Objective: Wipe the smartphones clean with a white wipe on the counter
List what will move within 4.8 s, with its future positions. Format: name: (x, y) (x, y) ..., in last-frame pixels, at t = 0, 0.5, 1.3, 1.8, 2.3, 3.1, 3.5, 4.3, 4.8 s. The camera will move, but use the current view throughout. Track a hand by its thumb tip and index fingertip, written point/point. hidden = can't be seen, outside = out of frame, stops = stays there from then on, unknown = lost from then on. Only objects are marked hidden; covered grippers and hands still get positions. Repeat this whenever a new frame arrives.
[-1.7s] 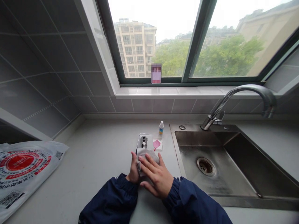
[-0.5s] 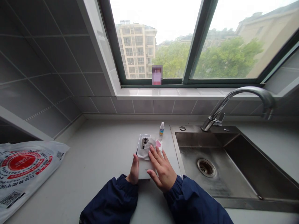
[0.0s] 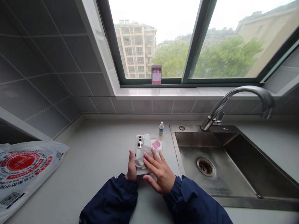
white-backed smartphone: (143, 154) (139, 153) (143, 151) (148, 157) (149, 159) (152, 161) (154, 164) (152, 165) (148, 159)
white wipe: (144, 158) (142, 163) (142, 160) (150, 153) (156, 150) (159, 150) (158, 148) (153, 153) (152, 155)
left hand: (132, 150)/(150, 148) (126, 148)/(145, 144) (132, 150)/(150, 148) (138, 153)/(150, 150) unknown
right hand: (146, 177)/(143, 160) (146, 177)/(141, 166) (144, 184)/(139, 163) (147, 172)/(146, 154) (153, 160)/(157, 145) (157, 158)/(158, 144) (157, 156)/(160, 142) (152, 164)/(148, 152) (153, 164)/(148, 154)

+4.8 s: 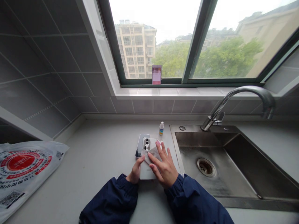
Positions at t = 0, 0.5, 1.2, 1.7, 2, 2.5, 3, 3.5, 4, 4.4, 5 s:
white-backed smartphone: (149, 159) (151, 162) (148, 160) (146, 155) (145, 155) (145, 154) (147, 148) (144, 151) (140, 151) (151, 161) (150, 161)
white wipe: (152, 155) (156, 148) (150, 154) (147, 155) (145, 160) (149, 158) (155, 158) (154, 183) (152, 191) (168, 142) (151, 155)
left hand: (144, 156)/(155, 152) (144, 156)/(161, 159) (140, 152)/(153, 147) (136, 150)/(153, 148) (135, 149)/(154, 150) (139, 149)/(153, 148) (140, 149)/(147, 145) (133, 147)/(144, 140) (132, 147)/(148, 146) (143, 150)/(157, 149) (137, 150)/(155, 150)
right hand: (153, 164)/(148, 154) (156, 159)/(157, 144) (147, 171)/(147, 153) (146, 177)/(142, 161) (143, 185)/(138, 168) (149, 172)/(142, 164) (157, 163)/(154, 153) (150, 163)/(148, 163) (149, 184)/(146, 179) (166, 148)/(165, 142) (147, 175)/(143, 159)

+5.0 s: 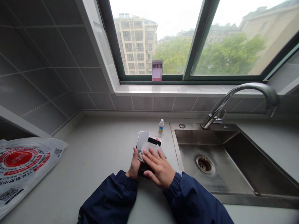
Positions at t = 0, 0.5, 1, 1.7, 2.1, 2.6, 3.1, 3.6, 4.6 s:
white-backed smartphone: (149, 159) (149, 159) (143, 152) (146, 153) (153, 147) (155, 147) (155, 146) (155, 147) (154, 136)
pink-edged smartphone: (142, 141) (142, 141) (142, 141) (142, 141) (142, 141) (142, 141) (143, 144) (144, 145) (148, 154)
white wipe: (150, 152) (152, 149) (145, 160) (158, 177) (162, 171) (163, 168) (164, 169) (164, 169) (164, 156)
left hand: (136, 147)/(155, 147) (136, 147)/(152, 145) (130, 144)/(147, 140) unknown
right hand: (146, 173)/(143, 156) (152, 164)/(147, 154) (148, 172)/(142, 172) (150, 159)/(151, 166) (156, 153)/(156, 158) (157, 152)/(160, 157) (157, 153)/(159, 152) (159, 153)/(162, 145) (164, 147)/(163, 146)

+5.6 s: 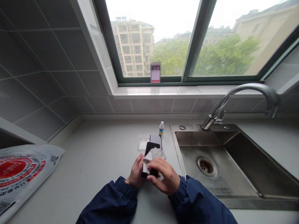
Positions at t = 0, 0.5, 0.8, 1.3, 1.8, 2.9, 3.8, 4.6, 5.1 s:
white wipe: (154, 160) (149, 161) (148, 159) (150, 156) (151, 155) (148, 150) (148, 164) (147, 169) (148, 167)
right hand: (151, 175)/(149, 167) (150, 173)/(145, 167) (148, 175)/(143, 162) (149, 172)/(145, 157) (150, 171)/(146, 157) (148, 166)/(147, 150) (151, 180)/(146, 165) (148, 192)/(142, 175) (150, 184)/(143, 170)

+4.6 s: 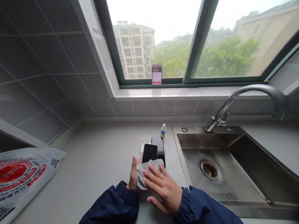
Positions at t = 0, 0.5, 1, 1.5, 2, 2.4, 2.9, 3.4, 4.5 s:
pink-edged smartphone: (149, 163) (150, 165) (152, 171) (150, 164) (151, 169) (153, 173) (151, 166) (153, 169) (148, 163)
white wipe: (149, 173) (150, 172) (154, 157) (148, 175) (152, 163) (154, 160) (147, 180) (153, 165) (150, 171)
left hand: (135, 155)/(150, 150) (137, 155)/(152, 150) (144, 161)/(158, 157) (135, 155)/(152, 152) (140, 156)/(156, 154) (144, 159)/(158, 157) (136, 155)/(154, 152) (140, 157)/(156, 154) (137, 156)/(153, 152)
right hand: (150, 198)/(143, 179) (153, 189)/(145, 174) (158, 174)/(157, 156) (149, 201)/(142, 183) (159, 176)/(153, 164) (157, 177)/(153, 161) (149, 205)/(143, 189) (157, 179)/(152, 164) (158, 180)/(151, 170)

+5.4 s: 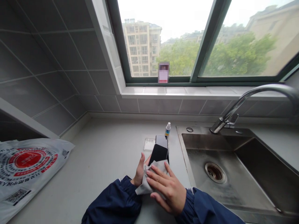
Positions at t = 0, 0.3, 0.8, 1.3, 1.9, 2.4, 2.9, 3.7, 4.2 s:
pink-edged smartphone: (157, 164) (159, 172) (158, 166) (154, 164) (158, 169) (161, 175) (161, 175) (162, 174) (156, 167)
white wipe: (151, 177) (160, 161) (154, 172) (155, 168) (161, 156) (161, 155) (161, 161) (163, 155) (162, 150)
left hand: (144, 152)/(160, 151) (149, 157)/(163, 156) (144, 153)/(161, 155) (142, 152)/(159, 151) (152, 157)/(169, 164) (160, 165)/(171, 170) (158, 169)/(167, 160) (160, 167)/(169, 163) (150, 155)/(168, 163)
right hand: (154, 194)/(147, 180) (161, 174)/(157, 159) (152, 196)/(146, 176) (162, 179)/(155, 167) (167, 167)/(164, 153) (166, 170)/(162, 155) (162, 181)/(157, 168) (172, 164)/(168, 151) (171, 166)/(169, 151)

